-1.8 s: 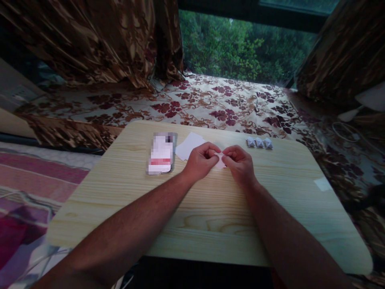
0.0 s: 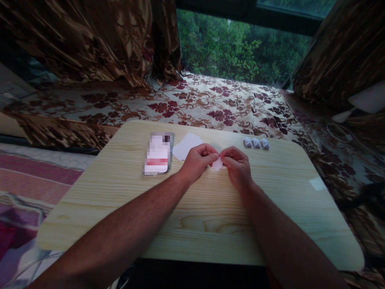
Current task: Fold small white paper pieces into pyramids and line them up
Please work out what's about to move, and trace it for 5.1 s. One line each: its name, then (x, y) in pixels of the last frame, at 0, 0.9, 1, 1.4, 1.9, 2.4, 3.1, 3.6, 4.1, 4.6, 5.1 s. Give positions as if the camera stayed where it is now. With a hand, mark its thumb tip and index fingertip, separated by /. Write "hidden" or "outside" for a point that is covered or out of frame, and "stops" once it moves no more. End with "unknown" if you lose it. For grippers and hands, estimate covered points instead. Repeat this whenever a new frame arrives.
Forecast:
left hand: (219, 156)/(216, 156) (219, 156)/(215, 147) (219, 157)/(216, 147) (219, 158)/(216, 148) (220, 158)/(216, 158) (221, 156)/(216, 158) (222, 157)/(218, 159) stops

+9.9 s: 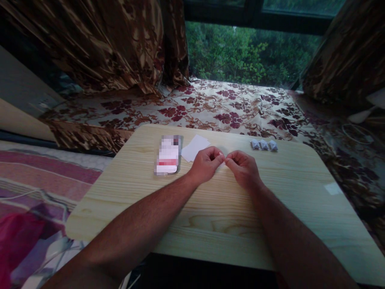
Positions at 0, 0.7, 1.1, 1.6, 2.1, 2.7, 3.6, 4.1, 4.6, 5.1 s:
left hand: (226, 158)/(222, 160) (226, 160)/(222, 152) (225, 159)/(224, 154) (225, 160)/(225, 156) (225, 160)/(225, 155) (227, 158)/(226, 157) (228, 162)/(226, 159) (227, 162)/(225, 159) (226, 160)/(223, 151) (223, 159)/(222, 148)
right hand: (226, 160)/(227, 164) (229, 157)/(231, 159) (230, 155)/(231, 155) (229, 158)/(230, 161) (228, 157)/(229, 161) (229, 158)/(230, 161) (228, 159)/(230, 164) (228, 158)/(229, 164) (229, 155)/(230, 161) (226, 158)/(227, 163)

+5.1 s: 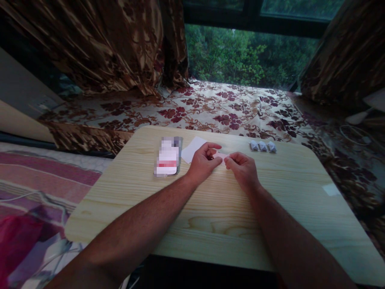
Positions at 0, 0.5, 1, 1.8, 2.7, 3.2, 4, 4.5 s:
small folded white paper pyramid: (222, 157) (223, 158) (222, 157) (222, 158) (221, 154) (223, 154) (238, 147) (247, 147)
right hand: (225, 158)/(226, 164) (225, 159)/(227, 165) (224, 161)/(225, 165) (224, 163)/(227, 167) (225, 159)/(226, 161) (225, 161)/(227, 151) (238, 152)/(242, 148) (247, 150)/(251, 150)

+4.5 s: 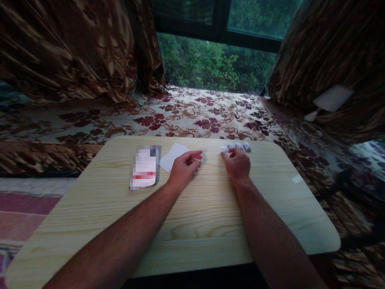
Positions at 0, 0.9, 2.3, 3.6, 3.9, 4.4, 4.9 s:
small folded white paper pyramid: (224, 149) (257, 146) (257, 147) stops
left hand: (201, 162)/(202, 153) (208, 166)/(209, 163) (208, 165)/(209, 162) (205, 164)/(206, 161) (194, 159)/(195, 155) (182, 162)/(180, 159) (180, 161)/(180, 160)
right hand: (224, 152)/(229, 152) (259, 149)/(262, 148) (259, 148)/(262, 145) (220, 153)/(219, 152) (220, 154)/(219, 154) stops

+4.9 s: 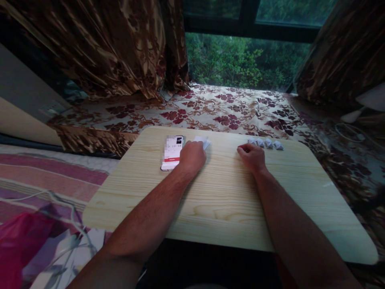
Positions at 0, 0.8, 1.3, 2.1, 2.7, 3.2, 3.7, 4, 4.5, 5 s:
white rectangular paper sheet: (202, 143) (204, 144) (206, 138) (226, 151) (225, 164) (227, 161) (227, 163) (226, 162) (224, 160) (226, 157)
left hand: (202, 150)/(202, 149) (197, 148)/(204, 145) (200, 143)/(206, 139) (219, 149)/(218, 143) (223, 148)/(220, 153) (222, 149)/(220, 146) (221, 149)/(220, 149) (221, 148)/(219, 149) (219, 147)/(220, 147) (226, 154)/(224, 149)
right hand: (240, 148)/(239, 149) (239, 149)/(238, 149) (239, 149)/(238, 150) (235, 146)/(237, 154) (229, 152)/(233, 159) (231, 150)/(229, 145) (230, 150)/(226, 150) (227, 154)/(225, 150) (224, 156)/(223, 152) (229, 151)/(230, 149)

